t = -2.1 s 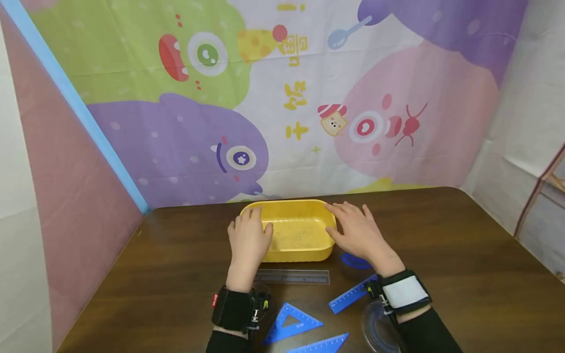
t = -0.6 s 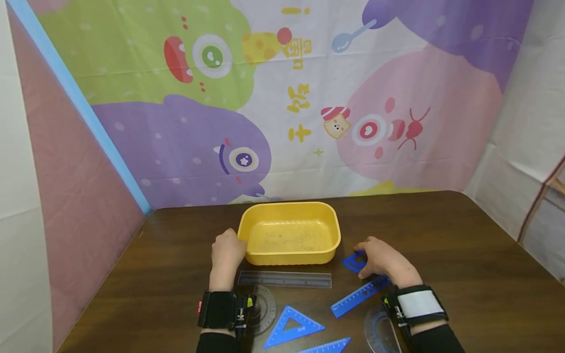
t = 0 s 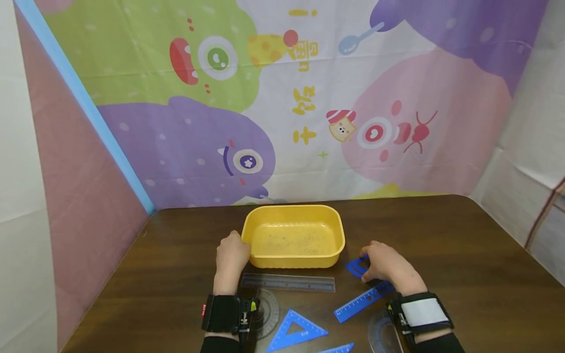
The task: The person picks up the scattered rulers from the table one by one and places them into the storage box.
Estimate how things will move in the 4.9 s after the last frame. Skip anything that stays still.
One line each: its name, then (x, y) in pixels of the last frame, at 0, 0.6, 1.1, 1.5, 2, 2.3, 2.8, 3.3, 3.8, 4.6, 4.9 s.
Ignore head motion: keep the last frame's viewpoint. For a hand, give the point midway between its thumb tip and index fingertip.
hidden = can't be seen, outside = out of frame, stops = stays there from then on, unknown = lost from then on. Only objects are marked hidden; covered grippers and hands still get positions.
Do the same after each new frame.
blue protractor: (359, 266) (360, 262) (369, 250) (367, 226) (335, 225) (326, 232) (319, 242) (318, 248) (323, 242) stops
right hand: (355, 265) (353, 260) (355, 247) (362, 225) (332, 227) (323, 234) (316, 243) (314, 247) (314, 249) (315, 250) (309, 253)

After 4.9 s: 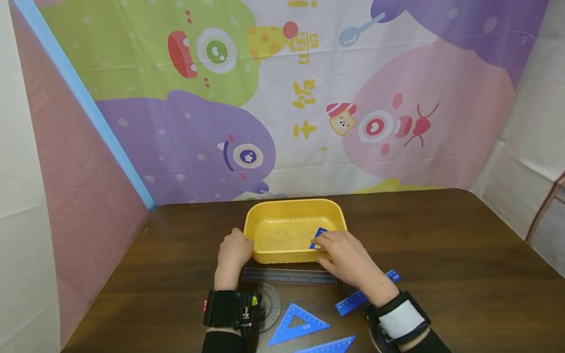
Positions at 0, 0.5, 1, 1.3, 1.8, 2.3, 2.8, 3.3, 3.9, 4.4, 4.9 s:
clear straight ruler: (290, 277) (290, 277) (290, 277) (288, 277) (288, 277) (288, 276) (289, 276) (290, 276) (298, 279) (305, 280) (307, 268)
right hand: (310, 248) (304, 256) (302, 274) (304, 275) (305, 275) (309, 276) (312, 276) (314, 274) (324, 280) (335, 277) (338, 265)

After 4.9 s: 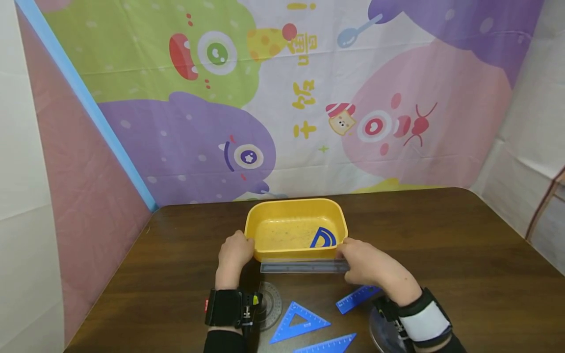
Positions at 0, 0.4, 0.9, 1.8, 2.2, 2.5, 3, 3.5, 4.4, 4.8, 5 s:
clear straight ruler: (307, 267) (305, 249) (311, 244) (310, 244) (309, 244) (306, 244) (301, 245) (298, 246) (293, 243) stops
right hand: (338, 264) (334, 252) (336, 247) (332, 243) (327, 242) (324, 242) (322, 241) (323, 241) (318, 242) (307, 251) (302, 260)

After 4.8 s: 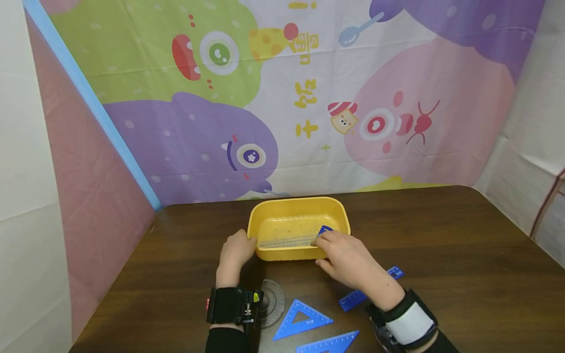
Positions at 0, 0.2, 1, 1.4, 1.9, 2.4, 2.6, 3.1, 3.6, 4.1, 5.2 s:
small blue triangle ruler: (301, 319) (301, 319) (301, 319) (301, 319) (301, 319) (291, 327) (291, 327) (291, 327) (292, 327) (293, 326) (290, 320)
right hand: (310, 249) (304, 258) (293, 284) (288, 304) (287, 316) (287, 325) (288, 324) (289, 321) (290, 318) (295, 315) (292, 312)

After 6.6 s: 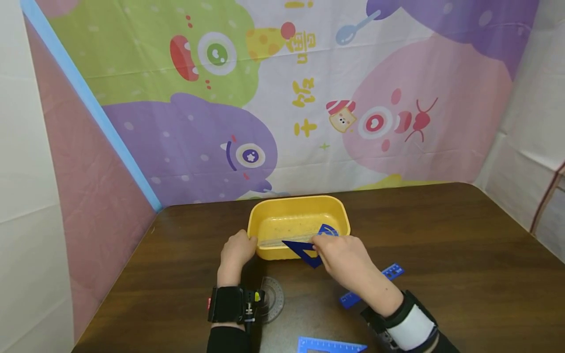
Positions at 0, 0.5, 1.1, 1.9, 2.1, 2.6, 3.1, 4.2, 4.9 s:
small blue triangle ruler: (306, 252) (312, 243) (307, 236) (309, 238) (308, 239) (312, 239) stops
right hand: (310, 245) (312, 234) (314, 232) (315, 239) (316, 241) (316, 241) (312, 242) (293, 281) (297, 321)

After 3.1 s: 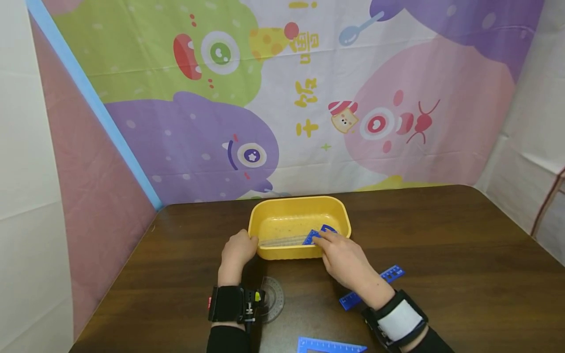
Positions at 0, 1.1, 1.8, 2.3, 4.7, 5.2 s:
long blue triangle ruler: (327, 346) (327, 346) (327, 346) (311, 346) (300, 352) (297, 348)
right hand: (313, 242) (294, 281) (298, 321) (288, 328) (296, 330) (295, 332)

